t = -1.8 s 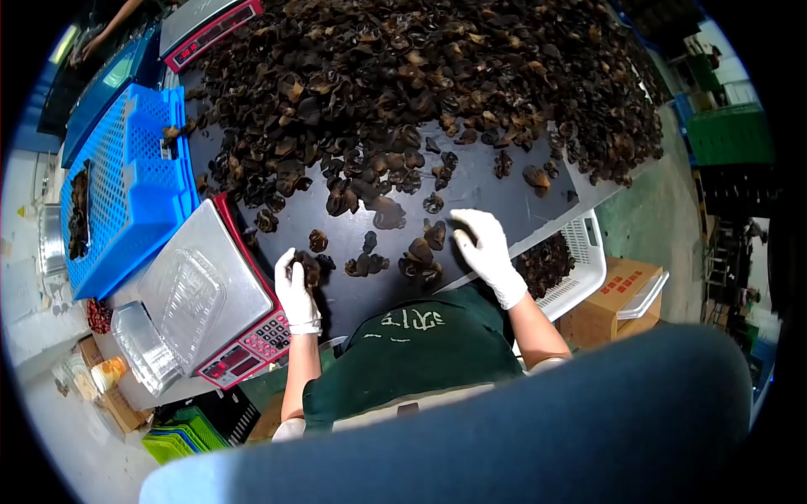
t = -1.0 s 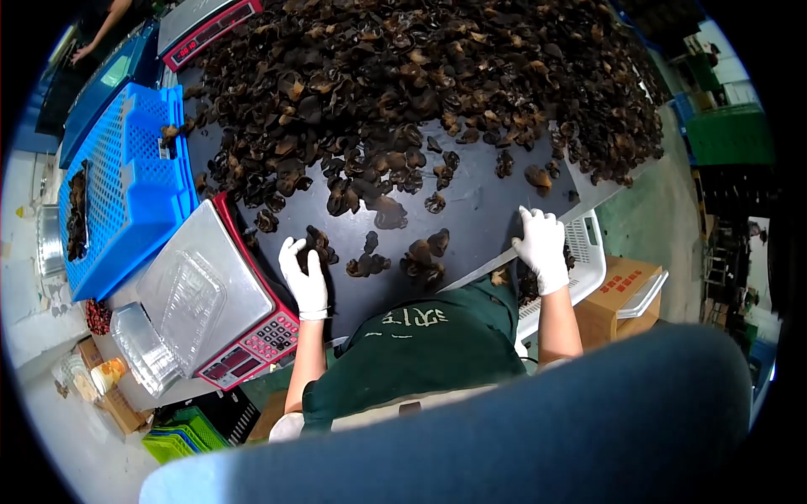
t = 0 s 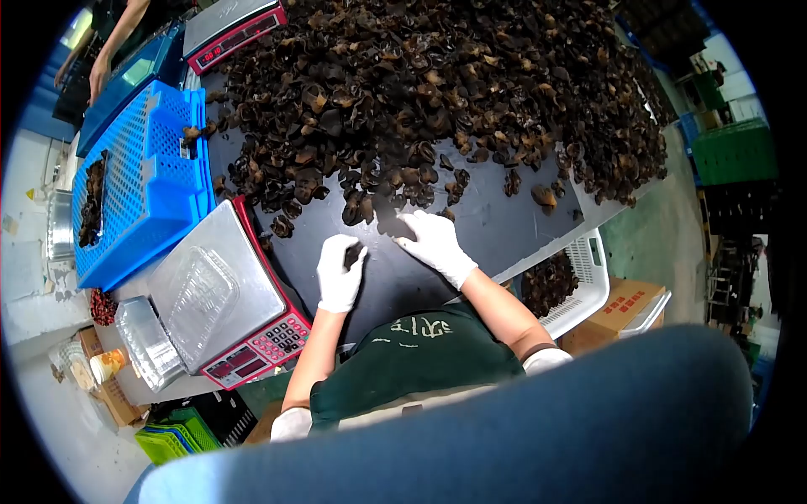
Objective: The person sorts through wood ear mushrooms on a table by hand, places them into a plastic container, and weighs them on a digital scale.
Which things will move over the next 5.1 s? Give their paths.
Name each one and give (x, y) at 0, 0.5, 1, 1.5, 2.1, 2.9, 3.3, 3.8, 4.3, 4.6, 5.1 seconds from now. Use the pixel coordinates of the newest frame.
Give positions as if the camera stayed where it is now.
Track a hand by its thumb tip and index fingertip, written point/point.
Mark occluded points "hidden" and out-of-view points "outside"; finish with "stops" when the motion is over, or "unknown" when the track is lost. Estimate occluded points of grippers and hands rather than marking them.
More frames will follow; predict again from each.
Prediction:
small handful of wood ear mushrooms: (352, 253) (190, 299) (197, 308) (198, 318) stops
handful of wood ear mushrooms: (400, 228) (391, 238) (213, 302) (224, 290) stops
handful of wood ear mushrooms: hidden hidden hidden hidden (380, 234) (399, 241) (394, 232) (374, 244) (374, 247) (393, 253) (376, 264)
left hand: (363, 251)/(354, 242) (196, 297)/(188, 292) (196, 304)/(190, 295) (171, 323)/(163, 309) (337, 243)/(330, 220) (342, 244)/(332, 225) (438, 268)/(442, 252) (354, 220)/(362, 219) (336, 224)/(339, 208) (367, 245)/(369, 231) (382, 276)/(365, 236)
right hand: (397, 240)/(401, 212) (384, 217)/(361, 235) (217, 306)/(201, 282) (338, 204)/(342, 170) (410, 209)/(421, 175) (426, 258)/(422, 251) (424, 254)/(421, 244) (388, 263)/(381, 250) (379, 281)/(373, 276) (412, 257)/(415, 203) (379, 268)/(355, 236)

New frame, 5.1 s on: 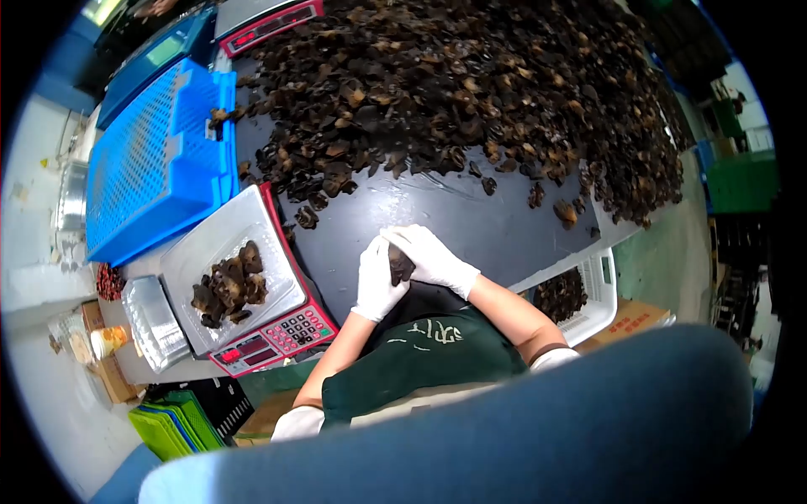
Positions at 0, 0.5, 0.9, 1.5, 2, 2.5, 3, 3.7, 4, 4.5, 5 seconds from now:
clear plastic container: (231, 282) (231, 282) (231, 282) (228, 291) (238, 287) (233, 288) (234, 283) (236, 284) (230, 284) (165, 205) (134, 63)
handful of wood ear mushrooms: (400, 263) (290, 266) (227, 286) (219, 295) (232, 287) (230, 286) (248, 269) (243, 273) (240, 271) (172, 187) (114, 153)
left hand: (404, 276)/(391, 234) (278, 288)/(261, 243) (218, 308)/(200, 272) (218, 335)/(172, 292) (246, 317)/(208, 279) (203, 326)/(166, 302) (260, 303)/(225, 261) (199, 342)/(188, 335) (213, 332)/(206, 321) (148, 262)/(144, 255) (126, 250)/(118, 245)
right hand: (402, 268)/(383, 233) (300, 284)/(262, 251) (251, 297)/(211, 262) (260, 302)/(224, 275) (256, 306)/(227, 280) (361, 231)/(357, 215) (297, 277)/(282, 244) (312, 262)/(300, 235) (289, 263)/(279, 238) (192, 172)/(197, 152) (294, 168)/(289, 162)

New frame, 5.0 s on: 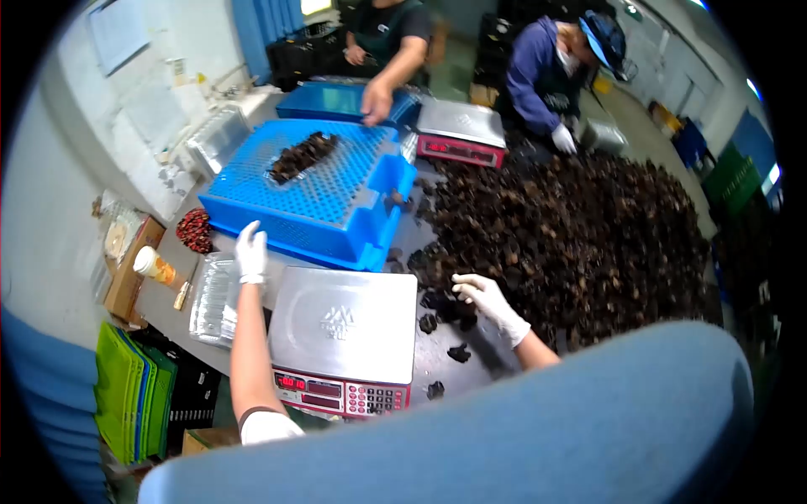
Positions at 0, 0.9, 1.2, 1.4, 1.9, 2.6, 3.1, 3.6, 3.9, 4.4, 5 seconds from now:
clear plastic container: hidden (220, 292) (249, 294) (331, 327) (347, 328) stops
large handful of wood ear mushrooms: hidden hidden hidden hidden (510, 370) (506, 365) (511, 369) (511, 368) (516, 367) (494, 364) (505, 371)
left hand: (262, 232)/(255, 220) (213, 301)/(211, 304) (248, 318)/(246, 314) (301, 361)/(300, 355) (490, 343)/(492, 324) (447, 401)/(455, 381) (484, 372)/(488, 355) (496, 342)/(506, 331) (490, 343)/(496, 335) (479, 338)/(478, 332) (489, 353)/(490, 345)
right hand: (459, 286)/(453, 278) (455, 343)/(456, 331) (505, 357)/(513, 339) (504, 347)/(515, 324) (541, 343)/(555, 328) (501, 380)/(510, 367) (515, 384)/(520, 376) (573, 430)/(576, 423) (543, 379)/(545, 371) (508, 370)/(512, 364) (516, 369)/(521, 359)

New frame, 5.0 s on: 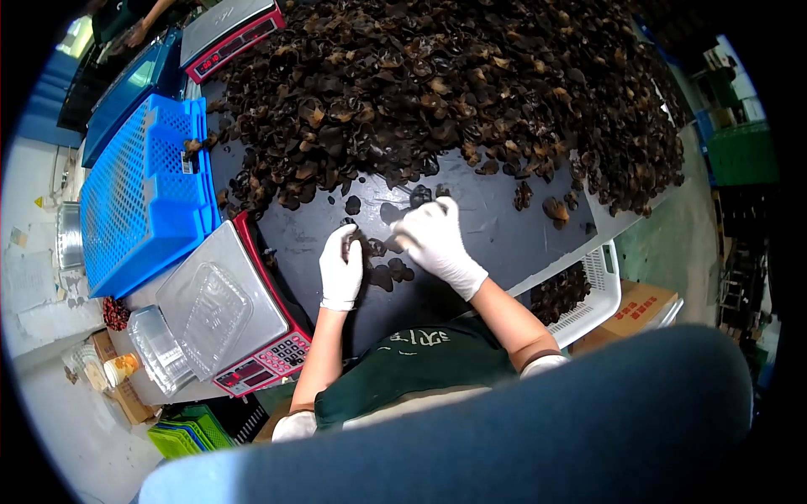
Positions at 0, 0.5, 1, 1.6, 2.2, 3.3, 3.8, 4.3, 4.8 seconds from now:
large handful of wood ear mushrooms: (381, 257) (381, 251) (394, 257) (376, 261) (374, 252) (372, 253) (387, 265) (379, 261) (403, 272)
left hand: (356, 242)/(353, 230) (474, 330)/(487, 303) (383, 251)/(386, 234) (349, 223)/(348, 215) (348, 215)/(346, 199) (468, 268)/(473, 242) (364, 238)/(358, 211) (466, 327)/(476, 285) (399, 258)/(389, 249)
right hand: (400, 242)/(398, 227) (525, 247)/(525, 237) (403, 248)/(396, 225) (389, 248)/(380, 222) (389, 268)/(382, 243) (569, 219)/(557, 220) (390, 241)/(387, 226) (524, 257)/(520, 251) (389, 175)/(393, 156)

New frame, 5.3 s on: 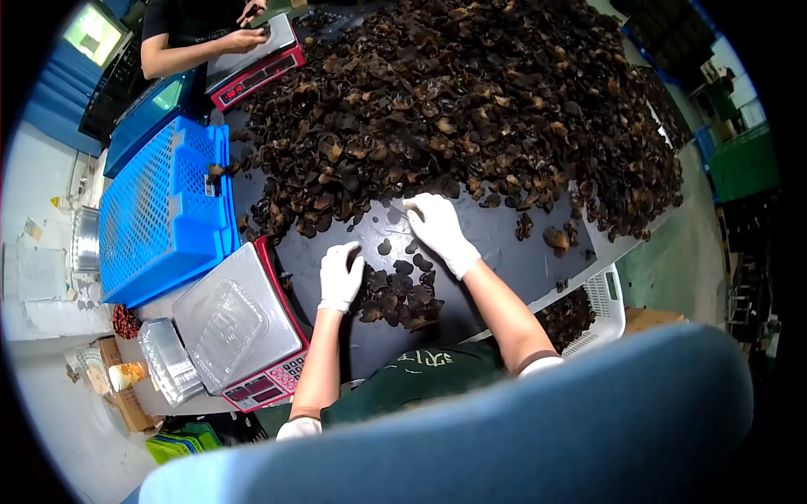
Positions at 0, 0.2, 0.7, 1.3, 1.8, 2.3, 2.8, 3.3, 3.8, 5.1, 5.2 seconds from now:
large handful of wood ear mushrooms: (398, 296) (398, 296) (404, 309) (332, 307) (219, 346) (226, 338) stops
few wood ear mushroom pieces: hidden hidden hidden (404, 293) (404, 293) (403, 299) (402, 306) (363, 339) (195, 367) hidden hidden
left hand: (359, 259)/(355, 245) (386, 256)/(382, 233) (396, 314)/(386, 285) (328, 300)/(316, 288) (205, 339)/(199, 335) (178, 370)/(178, 354) (371, 312)/(363, 286) (365, 309)/(382, 307) (193, 361)/(193, 355) (380, 247)/(364, 232) (382, 255)/(364, 237)
right hand: (406, 216)/(407, 205) (388, 225)/(386, 213) (421, 345)/(405, 293) (333, 320)/(312, 289) (234, 350)/(203, 328) (294, 303)/(276, 268) (410, 312)/(405, 283) (372, 344)/(359, 323) (360, 303)/(361, 297) (436, 323)/(450, 332) (437, 323)/(450, 328)

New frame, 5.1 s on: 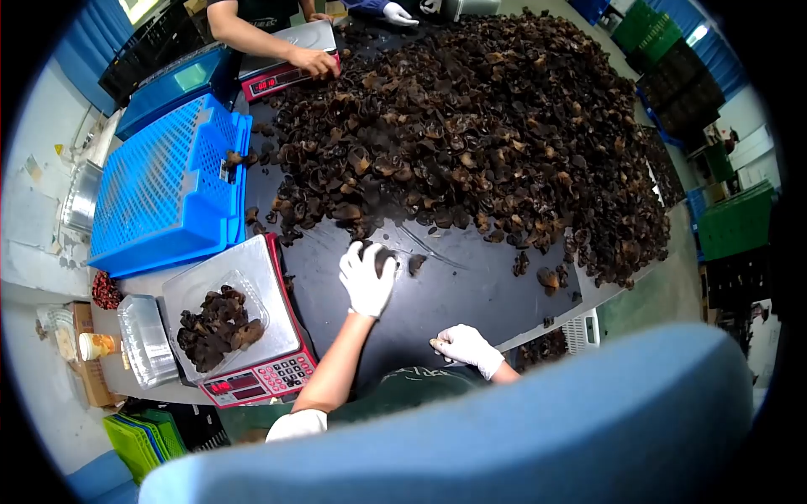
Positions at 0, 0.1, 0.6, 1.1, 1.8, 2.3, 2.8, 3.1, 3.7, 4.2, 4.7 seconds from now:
large handful of wood ear mushrooms: (222, 326) (222, 326) (222, 326) (222, 326) (222, 326) (222, 326) (222, 326) (222, 326) (229, 322) (230, 327) (237, 319)
small handful of wood ear mushrooms: hidden hidden (371, 304) (366, 333) (374, 332) (378, 334) (355, 346) (201, 324) hidden hidden hidden
brown wood ear mushroom piece: hidden hidden (410, 306) (408, 310) (411, 322) (488, 334) hidden hidden hidden hidden hidden
dark wood ear mushroom piece: hidden hidden hidden (378, 296) (378, 296) (378, 296) (377, 298) (327, 289) (220, 309) hidden hidden
left hand: (390, 262)/(377, 246) (392, 271)/(378, 250) (366, 263)/(353, 248) (362, 335)/(361, 323) (372, 318)/(364, 299) (393, 348)/(383, 322) (363, 343)/(357, 338) (204, 321)/(192, 313) (234, 343)/(198, 313) (169, 369)/(150, 355) (202, 336)/(184, 319)
right hand: (432, 342)/(443, 353) (433, 342)/(443, 349) (462, 291)/(464, 293) (411, 319)/(411, 298) (407, 332)/(408, 311) (482, 339)/(484, 322) (375, 302)/(367, 291) (320, 302)/(313, 287) (243, 340)/(210, 312) (297, 297)/(282, 276) (295, 311)/(284, 297)

